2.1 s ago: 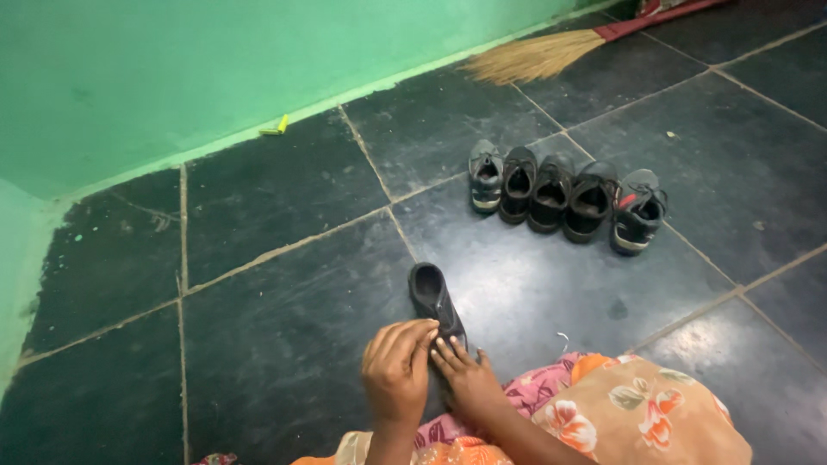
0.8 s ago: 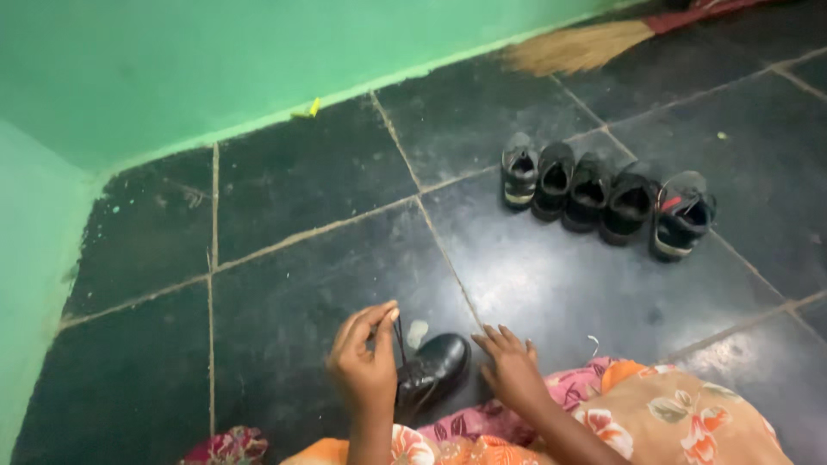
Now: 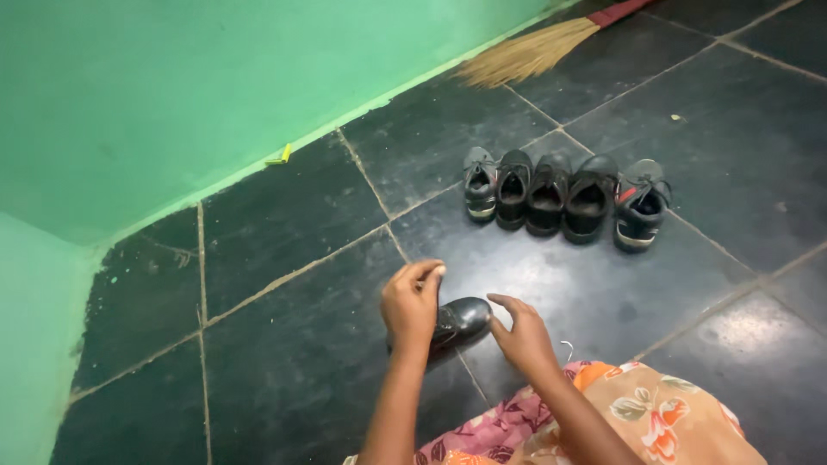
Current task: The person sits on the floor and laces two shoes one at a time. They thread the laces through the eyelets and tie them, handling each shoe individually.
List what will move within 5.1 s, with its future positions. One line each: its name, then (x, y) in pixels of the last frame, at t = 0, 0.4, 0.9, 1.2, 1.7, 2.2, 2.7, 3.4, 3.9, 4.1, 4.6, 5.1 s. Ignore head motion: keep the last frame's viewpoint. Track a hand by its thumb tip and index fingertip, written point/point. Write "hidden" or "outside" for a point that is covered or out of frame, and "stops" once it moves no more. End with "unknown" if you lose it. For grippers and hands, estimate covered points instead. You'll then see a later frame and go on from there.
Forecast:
black leather lace-up shoe: (446, 329) (458, 327) (460, 322) (455, 315) (446, 322) (452, 345) (462, 346) (451, 339) (444, 337) (448, 339) (440, 316) (439, 304)
left hand: (440, 272)/(438, 267) (504, 288)/(503, 281) (451, 295)/(444, 288) (429, 328)/(419, 322) (439, 344)/(433, 345) (461, 287)/(457, 280) (430, 286)/(420, 284) (442, 274)/(435, 274) (437, 269)/(435, 266) (436, 289)/(428, 271) (397, 314)/(398, 306) (411, 306)/(406, 296)
right hand: (489, 319)/(490, 296) (496, 310)/(490, 294) (506, 286)/(497, 283) (509, 301)/(503, 296) (514, 299)/(509, 290) (497, 295)/(491, 277) (476, 358)/(469, 319) (463, 355)/(477, 348) (463, 354)/(474, 350) (471, 349)/(480, 350) (475, 298)/(475, 308) (501, 274)/(494, 282)

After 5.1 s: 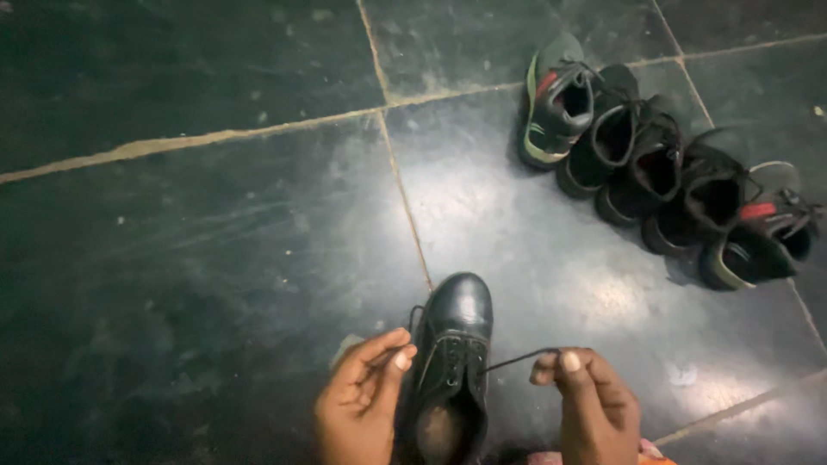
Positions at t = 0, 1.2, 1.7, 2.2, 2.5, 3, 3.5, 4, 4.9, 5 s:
black leather lace-up shoe: (450, 372) (461, 369) (458, 367) (463, 369) (461, 377) (463, 389) (457, 382) (454, 379) (455, 389) (464, 405)
left hand: (403, 360)/(397, 337) (428, 375)/(432, 343) (436, 376)/(432, 339) (464, 406)/(439, 343) (460, 405)/(437, 353) (448, 385)/(443, 357) (433, 379)/(430, 352) (451, 383)/(446, 368) (439, 376)/(443, 369) (438, 386)/(442, 372)
right hand: (569, 362)/(548, 364) (558, 356)/(555, 312) (515, 367)/(515, 349) (513, 370)/(513, 342) (511, 371)/(514, 340) (577, 356)/(588, 329) (505, 382)/(509, 373) (479, 384)/(481, 369) (492, 378)/(482, 371) (505, 389)/(496, 378)

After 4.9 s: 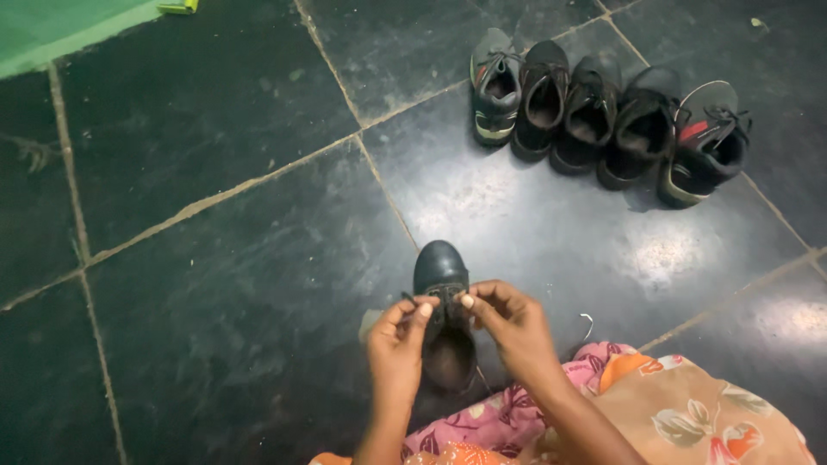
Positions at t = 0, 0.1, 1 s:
black leather lace-up shoe: (445, 315) (446, 320) (445, 335)
left hand: (428, 307)/(432, 303) (421, 309)/(425, 300) (478, 364)/(475, 343)
right hand: (470, 301)/(465, 300) (475, 303)/(470, 299) (500, 352)/(492, 335)

